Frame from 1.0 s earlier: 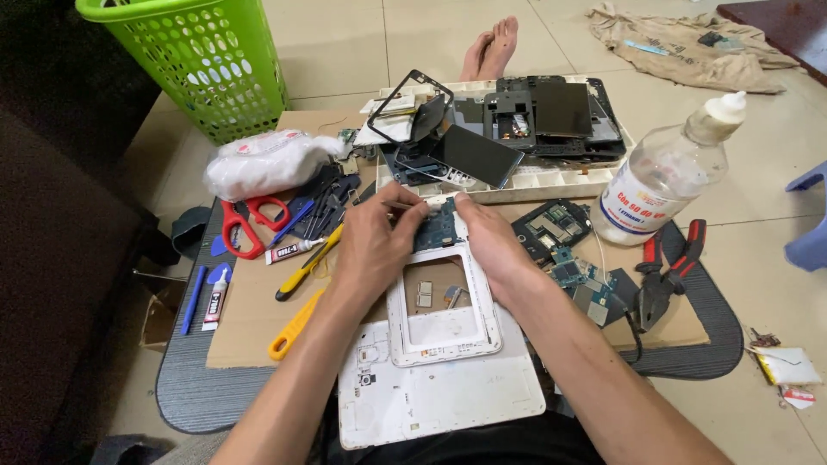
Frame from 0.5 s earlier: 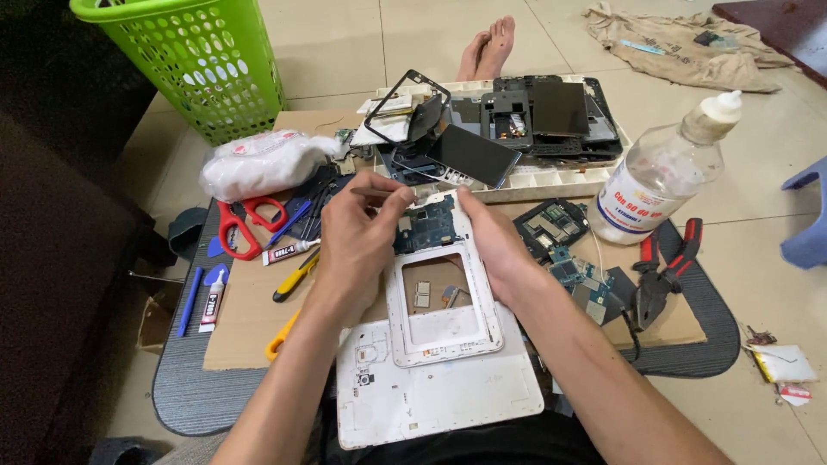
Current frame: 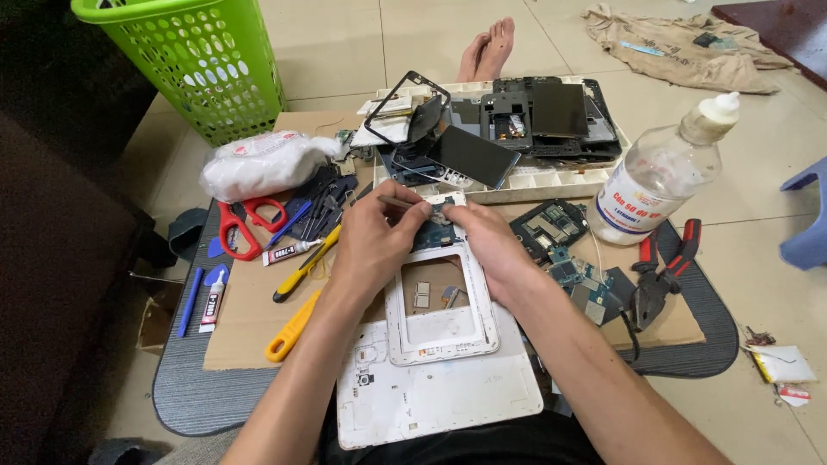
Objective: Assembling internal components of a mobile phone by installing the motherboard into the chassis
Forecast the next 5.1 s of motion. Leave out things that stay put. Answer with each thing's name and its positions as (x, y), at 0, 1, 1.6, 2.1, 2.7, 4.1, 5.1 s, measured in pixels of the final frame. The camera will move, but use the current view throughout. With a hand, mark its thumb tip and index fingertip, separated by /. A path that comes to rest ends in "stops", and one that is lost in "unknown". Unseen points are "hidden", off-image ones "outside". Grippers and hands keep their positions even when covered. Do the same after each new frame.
thin metal tweezers: (397, 201) (399, 208) (408, 220) (413, 223) (409, 216) (397, 214) (388, 211)
left hand: (425, 209)/(422, 204) (427, 210)/(427, 207) (433, 220)/(434, 217) (441, 220)/(443, 219) (432, 216)/(438, 214) (428, 220)/(428, 211) (411, 210)/(412, 208)
right hand: (449, 212)/(449, 205) (468, 194)/(458, 207) (467, 198)/(457, 208) (471, 200)/(461, 210) (473, 199)/(459, 210) (454, 217)/(454, 204) (458, 212)/(462, 211)

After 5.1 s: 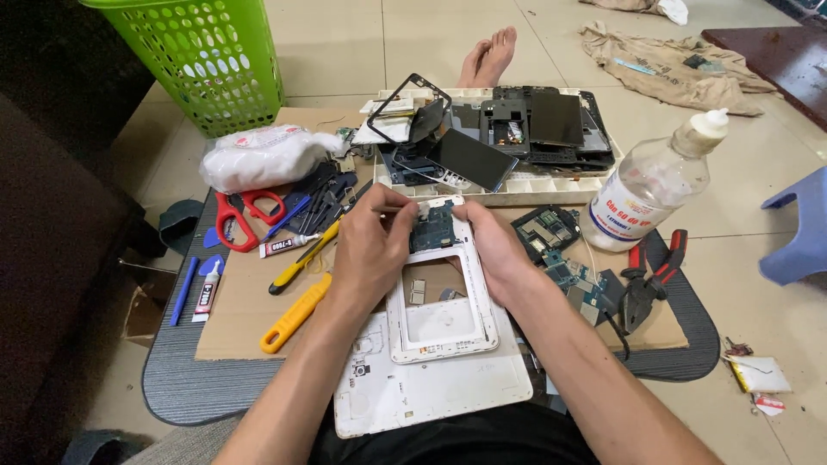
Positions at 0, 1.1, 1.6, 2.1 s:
left hand: (411, 210)/(412, 208) (440, 243)/(445, 243) (426, 233)/(436, 236) (427, 231)/(427, 229)

